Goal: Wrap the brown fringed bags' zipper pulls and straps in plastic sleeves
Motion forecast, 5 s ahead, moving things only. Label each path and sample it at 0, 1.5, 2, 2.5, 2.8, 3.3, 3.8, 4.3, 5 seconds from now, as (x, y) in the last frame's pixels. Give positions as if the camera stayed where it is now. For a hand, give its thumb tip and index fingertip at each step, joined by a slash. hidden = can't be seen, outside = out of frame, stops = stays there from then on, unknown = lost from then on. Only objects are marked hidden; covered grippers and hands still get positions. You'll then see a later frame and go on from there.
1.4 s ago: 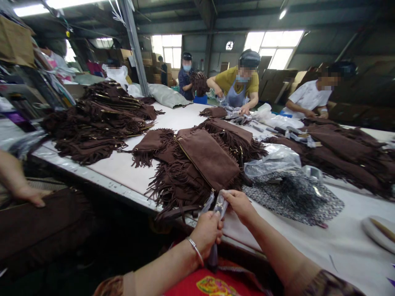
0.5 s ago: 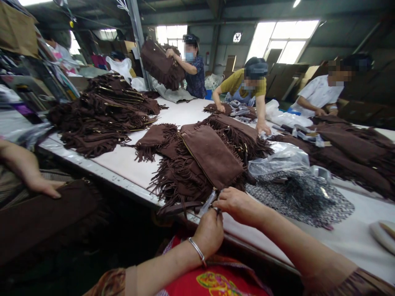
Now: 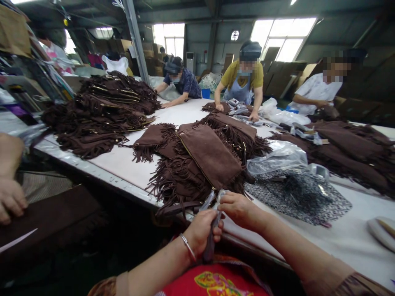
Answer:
long clear plastic sleeve: (214, 222) hidden hidden (220, 204) (220, 207) (221, 206) (220, 208) (220, 213) (214, 224)
right hand: (222, 211)/(224, 217) (324, 181)/(321, 183) (323, 197)/(313, 198) (315, 226)/(310, 229) (229, 222)/(231, 237) (217, 210)/(224, 224) (218, 210)/(227, 224) (226, 221)/(230, 230) (224, 215)/(225, 219)

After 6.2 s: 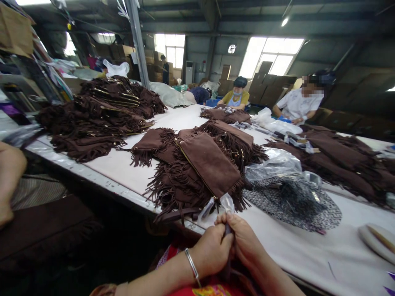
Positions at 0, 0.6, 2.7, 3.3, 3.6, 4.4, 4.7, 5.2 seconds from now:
brown fringed bag: (209, 164) (204, 164) (211, 140) (234, 139) (227, 133) stops
brown fringed bag: hidden hidden (214, 178) (218, 170) (212, 151) hidden hidden hidden
long clear plastic sleeve: (227, 222) (228, 219) (299, 200) hidden hidden hidden hidden hidden
left hand: (233, 233)/(231, 244) (220, 175)/(213, 181) (271, 88)/(267, 92) (243, 129)/(244, 128) (239, 193)/(234, 203) unknown
right hand: (229, 213)/(223, 221) (253, 220)/(244, 217) (282, 190)/(281, 173) (248, 210)/(248, 199) (239, 226)/(238, 214) (263, 209)/(258, 214) (277, 184)/(273, 185) (272, 184)/(274, 186)

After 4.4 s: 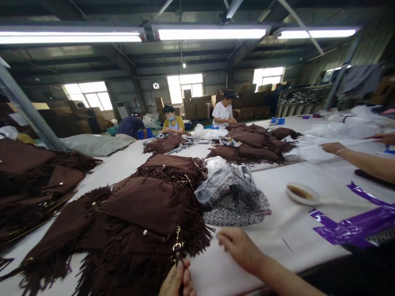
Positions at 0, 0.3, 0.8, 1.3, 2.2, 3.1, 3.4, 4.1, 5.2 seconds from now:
brown fringed bag: hidden hidden hidden (141, 214) (133, 225) (137, 221) (141, 216) (136, 225) (135, 228)
long clear plastic sleeve: hidden hidden hidden (212, 282) outside outside outside outside outside
right hand: (221, 237)/(221, 244) (225, 195)/(224, 196) (223, 195)/(226, 196) (214, 268)/(224, 284) outside outside outside (179, 255)/(184, 269) (174, 258)/(176, 266)

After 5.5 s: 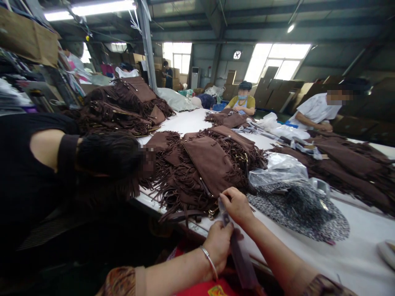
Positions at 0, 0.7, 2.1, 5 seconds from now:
long clear plastic sleeve: (236, 245) (225, 241) (204, 245) (221, 217)
left hand: (235, 222)/(234, 225) (228, 221)/(227, 225) (211, 220)/(217, 231) (219, 225)/(219, 237)
right hand: (224, 194)/(224, 198) (224, 205)/(226, 214) (214, 222)/(215, 228) (278, 232)/(276, 239)

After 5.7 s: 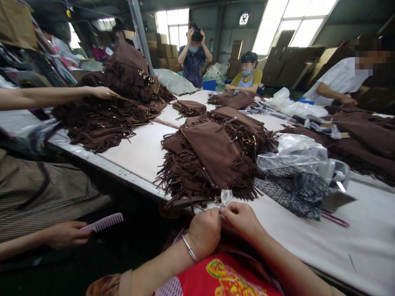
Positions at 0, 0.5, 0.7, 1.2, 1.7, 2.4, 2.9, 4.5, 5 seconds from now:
long clear plastic sleeve: (223, 206) (222, 206) (221, 206) (215, 219) (218, 214) (248, 198) (266, 216) stops
left hand: (217, 217)/(218, 220) (218, 214)/(219, 219) (220, 213)/(223, 220) (224, 212)/(224, 216) (228, 215)/(226, 225) (217, 191)/(218, 188) (239, 209)/(239, 215) unknown
right hand: (222, 209)/(227, 220) (224, 213)/(222, 218) (226, 212)/(222, 210) (226, 210)/(225, 211) (227, 207)/(221, 207) (258, 201)/(256, 195) (236, 201)/(238, 210) unknown

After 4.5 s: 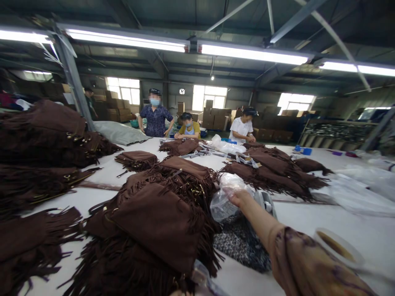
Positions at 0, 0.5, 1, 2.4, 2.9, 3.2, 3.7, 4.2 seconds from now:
brown fringed bag: hidden hidden hidden (152, 234) (155, 234) (156, 234) (159, 233) (160, 236)
small clear plastic sleeve: hidden hidden (234, 228) outside (204, 295) outside outside outside

